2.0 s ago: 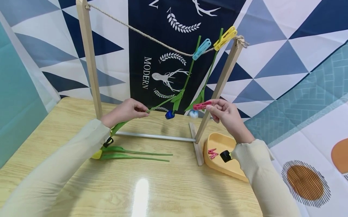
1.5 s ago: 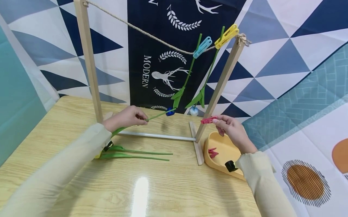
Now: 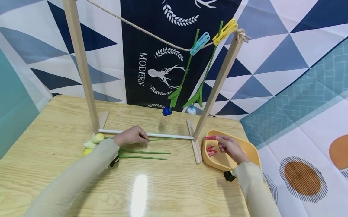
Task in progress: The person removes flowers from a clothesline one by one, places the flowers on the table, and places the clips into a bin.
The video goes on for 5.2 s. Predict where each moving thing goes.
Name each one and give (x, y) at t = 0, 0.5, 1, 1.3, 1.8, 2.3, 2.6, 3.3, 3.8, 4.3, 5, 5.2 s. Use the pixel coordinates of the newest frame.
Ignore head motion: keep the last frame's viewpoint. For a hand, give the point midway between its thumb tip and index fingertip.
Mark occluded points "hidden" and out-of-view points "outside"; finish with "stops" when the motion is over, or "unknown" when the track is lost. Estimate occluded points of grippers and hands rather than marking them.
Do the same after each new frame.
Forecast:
cream tulip: (129, 141) (126, 138) (118, 138) (118, 138) (116, 141) (125, 159) stops
red clothespin: (212, 138) (211, 141) (211, 143) (210, 142) (210, 144) stops
left hand: (154, 142) (153, 143) (153, 148) (153, 149) (153, 150) (153, 149) (153, 140) (172, 95) (189, 72) (199, 70) stops
right hand: (221, 139) (221, 142) (217, 143) (217, 143) (218, 142) (223, 133) (224, 125) (228, 89) (215, 37) (205, 41) (207, 43) (206, 44)

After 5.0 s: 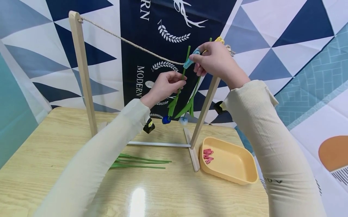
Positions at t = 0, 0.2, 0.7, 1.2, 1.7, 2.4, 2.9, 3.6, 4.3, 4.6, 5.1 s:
dark blue tulip: (178, 94) (179, 94) (177, 95) (176, 97) (167, 98) (143, 124) (130, 149) (128, 170) (124, 169) stops
light blue clothespin: (191, 59) (191, 59) (191, 60) (192, 62) (193, 57) (208, 70) (218, 107) (217, 151) (211, 160) stops
left hand: (191, 81) (192, 81) (192, 81) (192, 82) (186, 83) (171, 112) (159, 147) (155, 174) (152, 176) (153, 176) (155, 174)
right hand: (197, 57) (197, 58) (198, 58) (199, 58) (201, 52) (218, 68) (228, 105) (226, 150) (220, 162) (219, 163) (215, 161)

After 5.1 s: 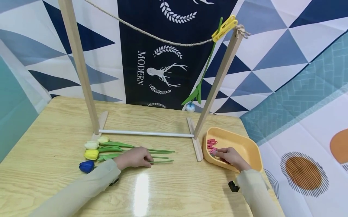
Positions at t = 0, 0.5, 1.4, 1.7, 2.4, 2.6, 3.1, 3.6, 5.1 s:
dark blue tulip: (126, 163) (125, 166) (126, 165) (130, 169) stops
pale blue tulip: (202, 80) (202, 80) (202, 80) (202, 80) (202, 80) (202, 80) (202, 80) (202, 80) (187, 84)
left hand: (158, 165) (158, 166) (158, 165) (158, 164) (170, 117) (179, 101) (198, 77) (212, 65) (213, 60)
right hand: (220, 153) (221, 154) (221, 153) (224, 148) (253, 92) (264, 64) (247, 19) (235, 21) (237, 22)

